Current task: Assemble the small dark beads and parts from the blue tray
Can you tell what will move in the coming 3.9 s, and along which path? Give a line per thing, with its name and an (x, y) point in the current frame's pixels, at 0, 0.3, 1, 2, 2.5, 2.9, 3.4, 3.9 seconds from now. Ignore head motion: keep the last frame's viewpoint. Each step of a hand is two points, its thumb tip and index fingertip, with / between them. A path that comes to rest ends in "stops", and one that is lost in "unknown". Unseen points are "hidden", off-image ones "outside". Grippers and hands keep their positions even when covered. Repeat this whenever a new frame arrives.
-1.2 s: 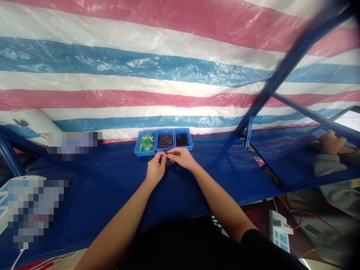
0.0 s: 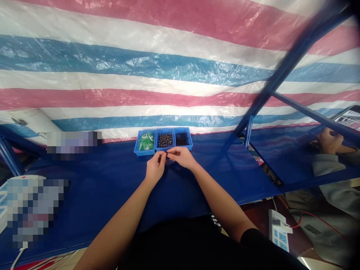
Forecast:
left hand: (166, 155)/(166, 155) (166, 156)/(167, 155) (165, 155)/(166, 156) (165, 155)/(166, 157) (166, 156)/(166, 154) (162, 154)/(165, 156) (159, 153)/(162, 155) (159, 153)/(162, 155)

